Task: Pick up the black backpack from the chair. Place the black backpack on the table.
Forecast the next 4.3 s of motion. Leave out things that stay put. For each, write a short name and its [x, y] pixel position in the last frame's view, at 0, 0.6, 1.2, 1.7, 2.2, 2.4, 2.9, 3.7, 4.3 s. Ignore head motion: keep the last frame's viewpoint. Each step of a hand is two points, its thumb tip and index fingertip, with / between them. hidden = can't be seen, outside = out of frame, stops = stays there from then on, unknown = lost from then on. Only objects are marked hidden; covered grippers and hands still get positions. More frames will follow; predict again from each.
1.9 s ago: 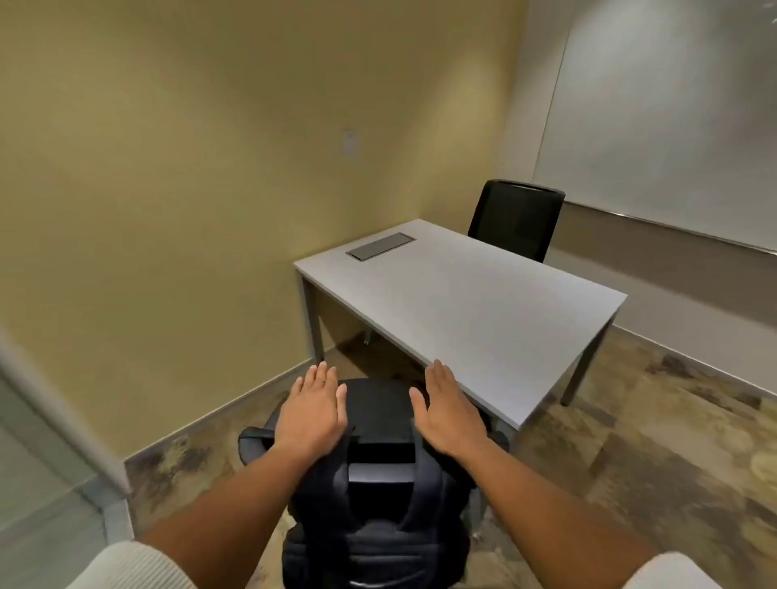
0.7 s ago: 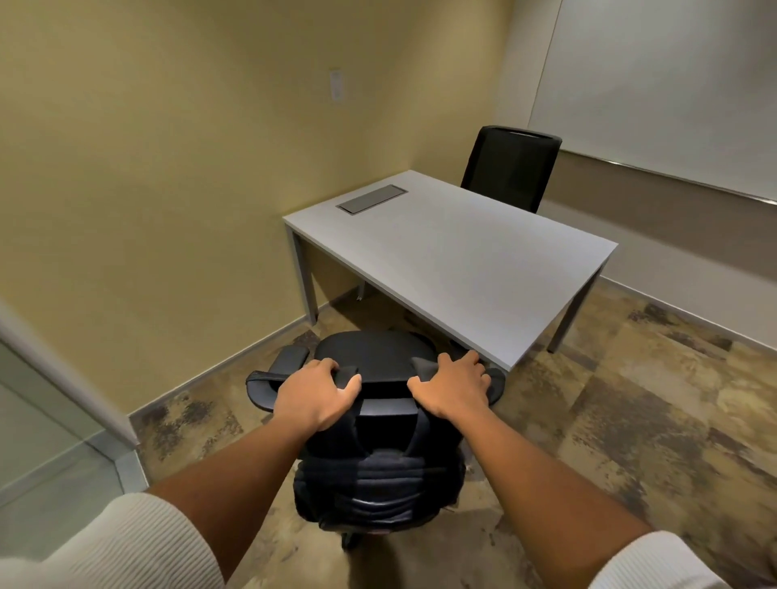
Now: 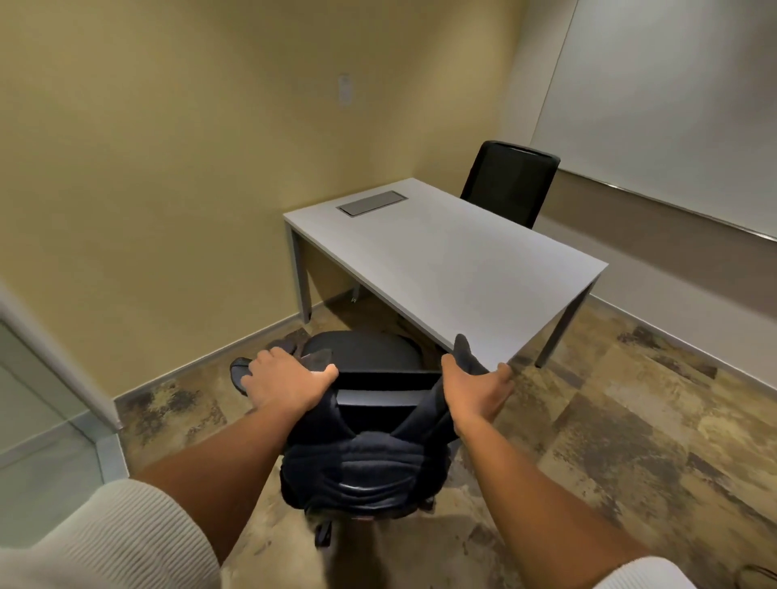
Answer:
black backpack: [367, 464] [363, 463] [344, 463] [333, 462] [343, 460] [346, 460] [350, 470] outside [205, 554]
left hand: [334, 364]/[277, 362] [320, 349]/[283, 379] [277, 329]/[260, 354] [263, 351]/[270, 357] [255, 327]/[240, 348] [246, 340]/[240, 351] [230, 369]/[231, 378] [179, 453]/[218, 456] [50, 439]/[75, 452]
right hand: [447, 356]/[497, 363] [461, 364]/[493, 390] [445, 359]/[481, 386] [438, 363]/[478, 390] [455, 364]/[493, 396] [456, 365]/[493, 398] [462, 384]/[497, 423] [339, 465]/[368, 464] [231, 405]/[225, 403]

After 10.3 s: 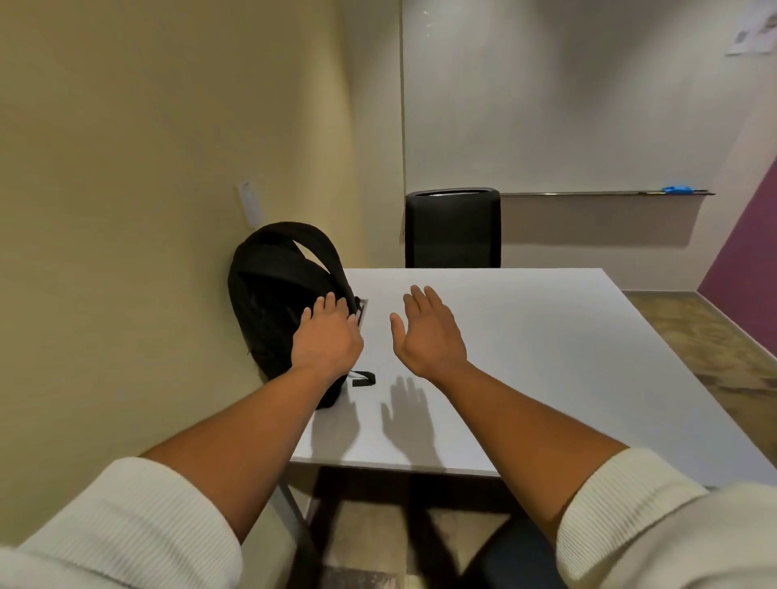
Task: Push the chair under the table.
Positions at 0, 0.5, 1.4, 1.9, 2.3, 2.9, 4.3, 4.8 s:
left hand: [349, 314]/[339, 296] [378, 382]/[359, 353] [568, 477]/[515, 443] [698, 537]/[621, 496] outside outside outside outside
right hand: [394, 314]/[408, 293] [449, 374]/[457, 338] [662, 468]/[628, 412] outside/[767, 446] outside outside outside outside

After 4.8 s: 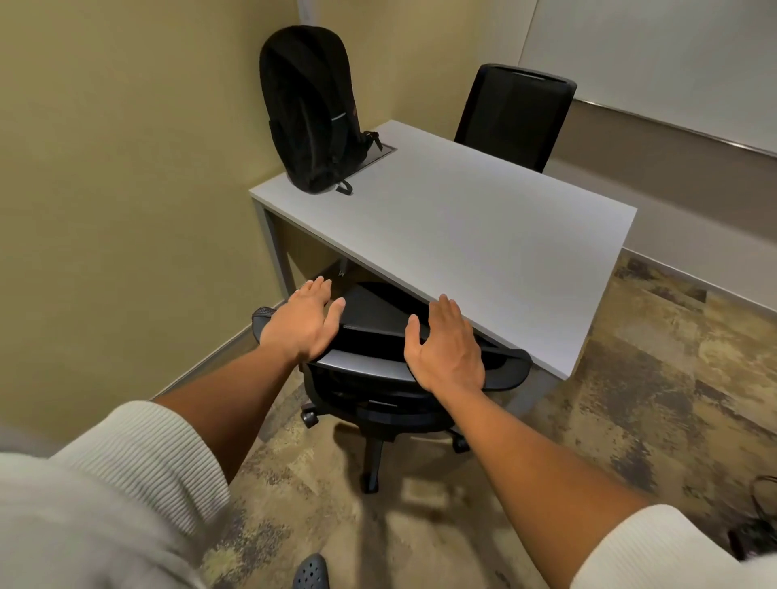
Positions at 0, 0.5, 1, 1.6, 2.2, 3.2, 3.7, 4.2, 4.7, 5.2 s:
black office chair: [379, 374] [341, 323] [337, 300] [322, 286] [301, 274] [313, 239] [321, 231] [321, 226] [320, 227] [316, 223]
left hand: [341, 299]/[327, 279] [314, 250]/[309, 235] [312, 229]/[310, 220] [306, 222]/[304, 222] [297, 207]/[304, 198] [313, 173]/[318, 164] [322, 164]/[327, 158] [322, 161]/[326, 155] [320, 160]/[324, 153] [317, 155]/[327, 150]
right hand: [414, 318]/[437, 299] [376, 280]/[410, 272] [369, 260]/[401, 257] [353, 246]/[391, 243] [343, 235]/[381, 235] [351, 205]/[383, 209] [359, 196]/[388, 202] [355, 192]/[386, 198] [352, 192]/[383, 198] [354, 182]/[382, 184]

